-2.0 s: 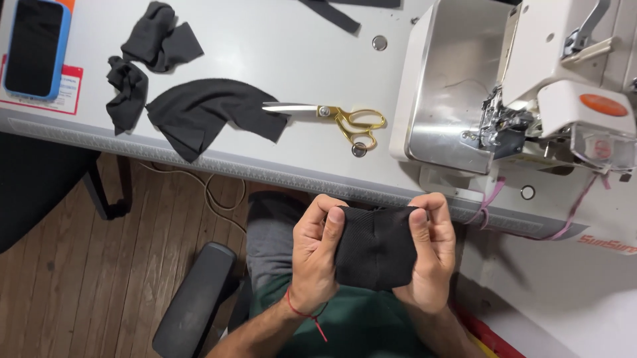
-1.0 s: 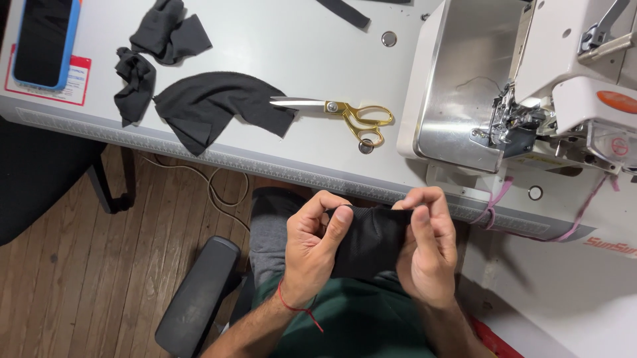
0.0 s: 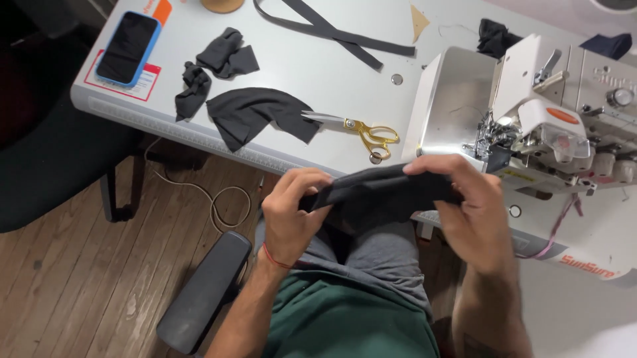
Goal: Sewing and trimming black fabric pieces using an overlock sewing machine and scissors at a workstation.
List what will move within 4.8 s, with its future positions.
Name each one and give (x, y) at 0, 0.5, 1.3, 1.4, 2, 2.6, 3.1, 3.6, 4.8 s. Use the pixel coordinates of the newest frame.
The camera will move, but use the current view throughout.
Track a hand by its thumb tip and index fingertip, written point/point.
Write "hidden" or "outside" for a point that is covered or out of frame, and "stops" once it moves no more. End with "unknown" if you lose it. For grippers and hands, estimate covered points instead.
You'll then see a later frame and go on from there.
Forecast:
black fabric piece with center seam: (380, 195) (394, 218) (312, 173) (308, 160) (224, 167) (208, 182) (217, 176) (229, 174) (242, 123)
gold-handled scissors: (353, 124) (353, 124) (353, 124) (353, 124) (338, 90) (314, 19) stops
wide flared black fabric panel: (257, 111) (257, 111) (257, 111) (257, 111) (257, 111) (263, 106) (277, 107) (262, 108) (274, 124)
left hand: (337, 190)/(334, 181) (355, 215)/(364, 185) (275, 183)/(266, 167) (276, 174)/(267, 156) (253, 178)/(249, 163) (234, 185)/(228, 186) (244, 173)/(241, 177) (255, 175)/(251, 179) (239, 96)/(248, 108)
right hand: (429, 186)/(409, 169) (458, 222)/(421, 209) (365, 174)/(364, 148) (351, 169)/(348, 137) (342, 108)/(340, 91) (232, 131)/(238, 120) (252, 129)/(260, 121) (259, 94)/(269, 97) (298, 91)/(292, 72)

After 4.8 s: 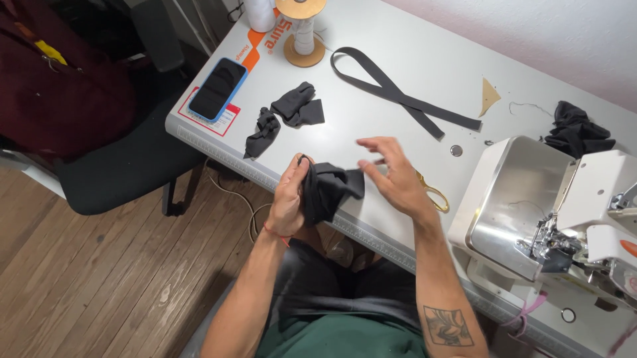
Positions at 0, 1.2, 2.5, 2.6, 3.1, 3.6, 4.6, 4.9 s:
black fabric piece with center seam: (307, 194) (295, 193) (355, 214) (394, 207) (395, 166) (400, 178) stops
wide flared black fabric panel: (331, 187) (342, 172) (335, 226) stops
narrow black fabric panel: (263, 132) (263, 132) (263, 132) (263, 132) (265, 128) (299, 160) (348, 171) (354, 169)
left hand: (306, 158)/(311, 169) (310, 149)/(300, 141) (339, 202)/(330, 192) (338, 193)/(330, 172) (265, 119)/(261, 122) (294, 143)/(306, 155) (354, 215)/(327, 119) (333, 148)/(337, 111)
right hand: (359, 162)/(357, 141) (363, 144)/(361, 120) (358, 220)/(359, 214) (383, 202)/(381, 203) (379, 188)/(386, 168) (304, 175)/(307, 129) (360, 171)/(386, 139) (380, 146)/(382, 136)

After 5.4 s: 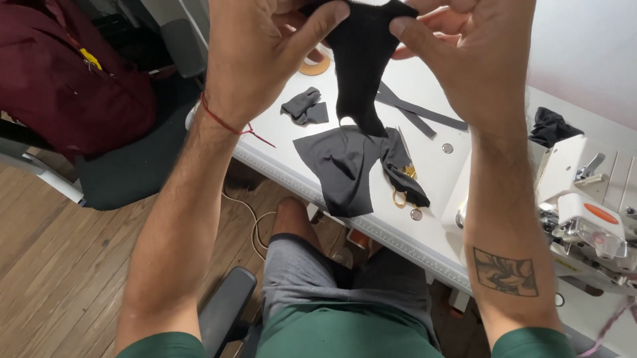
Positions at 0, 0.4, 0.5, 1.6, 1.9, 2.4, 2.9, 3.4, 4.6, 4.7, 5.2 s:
wide flared black fabric panel: (341, 167) (341, 167) (341, 167) (341, 167) (341, 167) (341, 167) (325, 145) stops
narrow black fabric panel: (360, 60) (369, 136) (377, 196) (347, 218) (348, 220) (366, 239) (375, 195) (360, 196) (373, 210) stops
left hand: (345, 10)/outside (360, 130)/(361, 121) (357, 195)/(360, 182) (335, 219)/(333, 219) (335, 217)/(333, 220) (343, 228)/(340, 222) (316, 162)/(312, 140) (357, 209)/(354, 211) (360, 236)/(353, 233) (360, 236)/(353, 232) (359, 235)/(363, 236)
right hand: (395, 20)/(406, 4) (386, 139)/(404, 120) (397, 178)/(412, 183) (367, 217)/(371, 222) (369, 216)/(373, 223) (397, 222)/(397, 228) (416, 181)/(413, 188) (393, 184)/(391, 192) (392, 236)/(417, 225) (389, 240)/(415, 227) (397, 237)/(414, 237)

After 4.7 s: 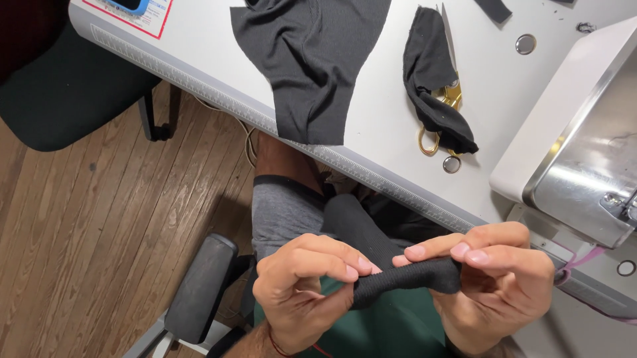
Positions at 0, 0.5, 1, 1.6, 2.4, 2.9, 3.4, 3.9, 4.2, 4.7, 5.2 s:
narrow black fabric panel: (393, 266) (401, 265) (387, 236) (384, 249) (378, 262) (250, 113) (325, 60) (323, 32) (318, 28) (321, 57) (320, 53)
left hand: (366, 270)/(352, 277) (363, 289)/(372, 291) (390, 273)/(403, 274) (359, 240)/(365, 241) (315, 277)/(307, 270) (176, 10)/(152, 1) unknown
right hand: (417, 274)/(471, 261) (433, 277)/(465, 279) (422, 252)/(395, 236) (401, 248)/(374, 240) (444, 239)/(449, 236) (332, 187)/(348, 182) (325, 137)/(328, 154) (316, 97)/(305, 103) (310, 79)/(301, 77) (330, 135)/(340, 141) (349, 128)/(368, 131)

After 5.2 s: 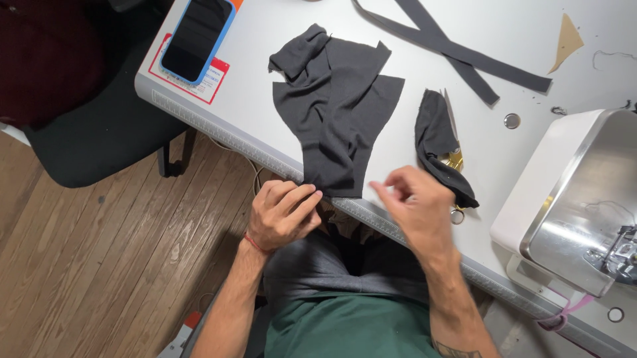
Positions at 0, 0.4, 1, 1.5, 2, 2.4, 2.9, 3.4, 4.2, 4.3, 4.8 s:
black fabric piece with center seam: (437, 146) (432, 149) (388, 251) (366, 256) (347, 243) (333, 232) (328, 219) stops
left hand: (316, 200)/(320, 194) (346, 215)/(347, 206) (373, 257)/(376, 253) (354, 277)/(343, 252) (329, 242)/(339, 232) (306, 232)/(318, 231) (304, 221)/(312, 221) (304, 225)/(313, 219) stops
right hand: (372, 183)/(388, 186) (438, 149)/(443, 150) (391, 270)/(385, 198) (362, 235)/(378, 224) (357, 239)/(351, 218) (364, 237)/(355, 230) (353, 235)/(343, 231) stops

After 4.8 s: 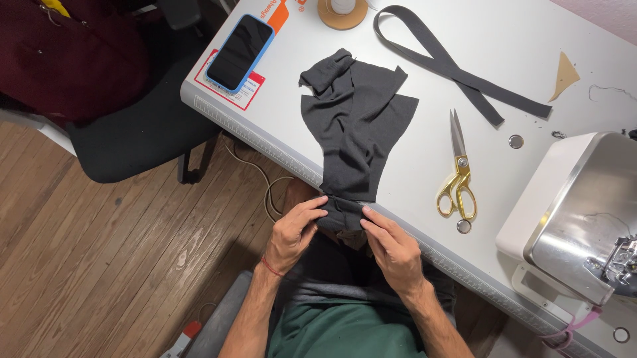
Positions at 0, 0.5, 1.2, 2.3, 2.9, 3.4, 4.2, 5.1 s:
black fabric piece with center seam: (343, 214) (342, 214) (338, 223) (381, 258) (355, 188) (352, 146) (355, 136) (358, 130)
left hand: (322, 220)/(331, 213) (311, 219)/(325, 215) (317, 222)/(325, 217) (317, 205)/(331, 211) (332, 176)/(333, 186) (327, 187)/(325, 183) (363, 189)/(373, 178) (371, 201)/(376, 190)
right hand: (367, 226)/(358, 221) (367, 230)/(362, 224) (368, 228)/(367, 219) (382, 217)/(368, 206) (384, 173)/(376, 184) (386, 193)/(383, 196) (384, 209)/(376, 206) (369, 240)/(363, 231)

